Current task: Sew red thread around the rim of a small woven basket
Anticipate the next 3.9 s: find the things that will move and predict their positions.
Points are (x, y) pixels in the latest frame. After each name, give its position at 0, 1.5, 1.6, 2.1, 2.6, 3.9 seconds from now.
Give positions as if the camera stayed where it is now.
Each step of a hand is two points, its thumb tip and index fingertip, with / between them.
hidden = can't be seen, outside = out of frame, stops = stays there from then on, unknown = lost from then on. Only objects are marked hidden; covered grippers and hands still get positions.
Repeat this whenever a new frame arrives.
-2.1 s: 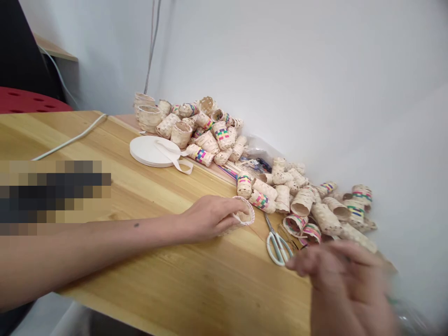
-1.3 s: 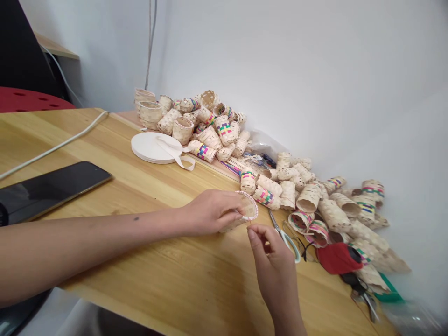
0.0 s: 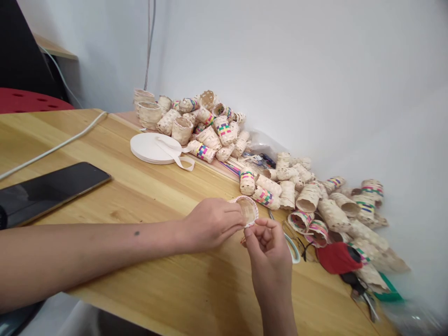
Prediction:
needle with red thread: (245, 232) hidden (267, 244) (247, 222) (245, 222) (260, 219)
left hand: (244, 224)/(240, 227) (239, 216)/(249, 211) (239, 214)/(248, 211) (239, 212)/(242, 216) (239, 212)/(236, 218) (242, 229)/(239, 231)

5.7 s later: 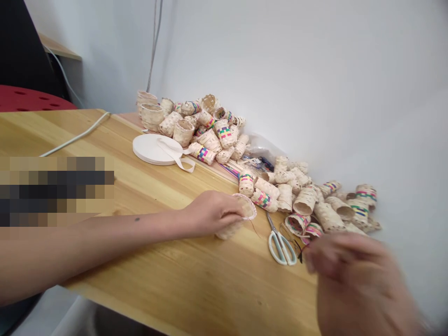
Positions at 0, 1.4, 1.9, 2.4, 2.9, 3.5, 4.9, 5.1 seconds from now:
needle with red thread: (305, 254) (251, 223) (253, 227) (248, 226) (258, 219) (252, 221) (247, 225) (246, 225)
left hand: (242, 218)/(242, 221) (243, 217)/(251, 218) (244, 219)/(247, 226) (247, 226)/(244, 225) (244, 217)/(251, 216) (245, 216)/(249, 219) (243, 222)/(239, 223) (243, 221)/(239, 225)
right hand: (304, 237)/(298, 233) (258, 229)/(254, 226) (257, 231)/(254, 224) (251, 228)/(247, 224) (262, 228)/(256, 219) (255, 229)/(249, 229) (250, 228)/(245, 227) (250, 229)/(252, 226)

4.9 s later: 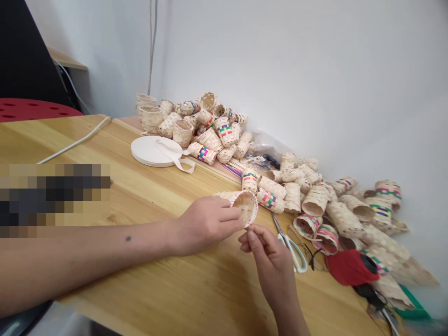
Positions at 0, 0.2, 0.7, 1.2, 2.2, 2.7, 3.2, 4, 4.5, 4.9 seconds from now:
small woven basket with white rim: (241, 207) (241, 207) (240, 212) (243, 209) (238, 212) (239, 208) (235, 217) (236, 217) (243, 214) (243, 211)
needle with red thread: (247, 230) (246, 229) (249, 225) (251, 227) (275, 243) (259, 234) (249, 228) (247, 230) (245, 235) (245, 239)
left hand: (241, 227)/(238, 228) (241, 226)/(238, 229) (241, 236)/(240, 234) (243, 237)/(241, 235) (239, 233)/(232, 232) (241, 223)/(241, 226) (243, 223)/(245, 225) (242, 222)/(245, 225) (244, 231)/(243, 236) (241, 237)/(239, 236)
right hand: (250, 233)/(245, 232) (251, 235)/(253, 231) (258, 231)/(253, 228) (260, 223)/(253, 231) (303, 222)/(293, 230) unknown

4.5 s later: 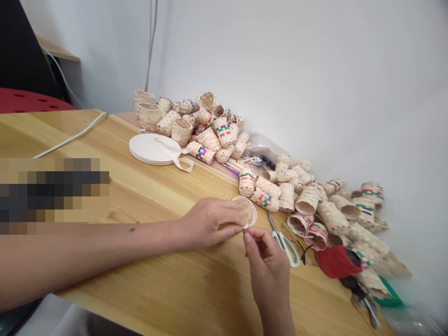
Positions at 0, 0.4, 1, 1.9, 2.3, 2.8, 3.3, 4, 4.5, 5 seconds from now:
small woven basket with white rim: (242, 212) (243, 209) (246, 208) (236, 221) (236, 221) (239, 220) (246, 211) (239, 208) (237, 209) (233, 223)
needle with red thread: (244, 231) (244, 235) (247, 235) (246, 232) (246, 233) (246, 234) (246, 237) (245, 231) (280, 239) (313, 265)
left hand: (243, 228)/(243, 233) (241, 234)/(239, 232) (243, 229)/(243, 228) (246, 220)/(244, 227) (245, 220)/(242, 228) (244, 223)/(242, 228) (246, 232)/(239, 235) (243, 235)/(237, 234) (239, 224)/(232, 227) (243, 221)/(251, 219)
right hand: (246, 234)/(242, 234) (246, 237)/(242, 235) (248, 242)/(244, 235) (249, 242)/(244, 233) (249, 241)/(243, 232) (249, 240)/(243, 234) (249, 239)/(245, 239) (249, 232)/(245, 235) (312, 228)/(306, 232) (335, 249)/(343, 228)

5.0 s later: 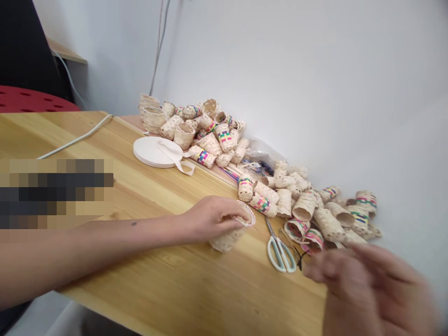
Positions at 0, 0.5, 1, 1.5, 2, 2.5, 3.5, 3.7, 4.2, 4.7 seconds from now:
small woven basket with white rim: (233, 226) (236, 229) (240, 221) (236, 220) (236, 220) (237, 220) (244, 208) (244, 208) (243, 206) (239, 211)
needle with red thread: (308, 267) (253, 232) (249, 233) (253, 225) (250, 227) (250, 228) (248, 234) (248, 233) stops
left hand: (243, 224)/(250, 223) (240, 225)/(246, 224) (243, 232)/(249, 235) (240, 220)/(249, 224) (237, 218)/(247, 224) (239, 221)/(247, 225) (243, 235)/(247, 230) (242, 233)/(243, 230) (239, 226)/(246, 225) (240, 221)/(249, 222)
right hand: (327, 252)/(335, 233) (259, 237)/(250, 233) (252, 232)/(245, 235) (260, 232)/(256, 226) (256, 234)/(250, 230) (256, 234)/(249, 232) (248, 234)/(253, 232) (249, 234)/(253, 234) (249, 235)/(246, 230) (251, 235)/(245, 229)

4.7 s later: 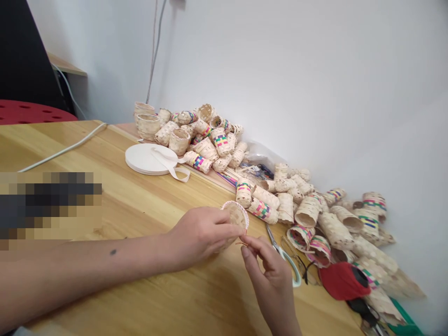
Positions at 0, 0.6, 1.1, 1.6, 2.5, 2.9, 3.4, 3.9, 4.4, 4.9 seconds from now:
small woven basket with white rim: (233, 221) (227, 226) (227, 227) (230, 226) (235, 219) (233, 218) (227, 217) (229, 219) (226, 227) (226, 227)
needle with red thread: (242, 243) (244, 235) (239, 239) (238, 243) (241, 246) (241, 237) (289, 263) (259, 248) (243, 241) (242, 239)
left hand: (233, 233)/(244, 234) (231, 223)/(241, 226) (232, 225)/(240, 230) (232, 228)/(237, 233) (235, 244)/(237, 242) (235, 245)/(235, 243) (229, 234)/(230, 234) (234, 230)/(240, 229) (234, 227)/(238, 229) (233, 225)/(243, 223)
right hand: (247, 248)/(240, 241) (248, 248)/(241, 241) (245, 248)/(237, 241) (241, 247)/(236, 241) (244, 245)/(249, 245) (248, 243)/(244, 238) (321, 257)/(314, 262) unknown

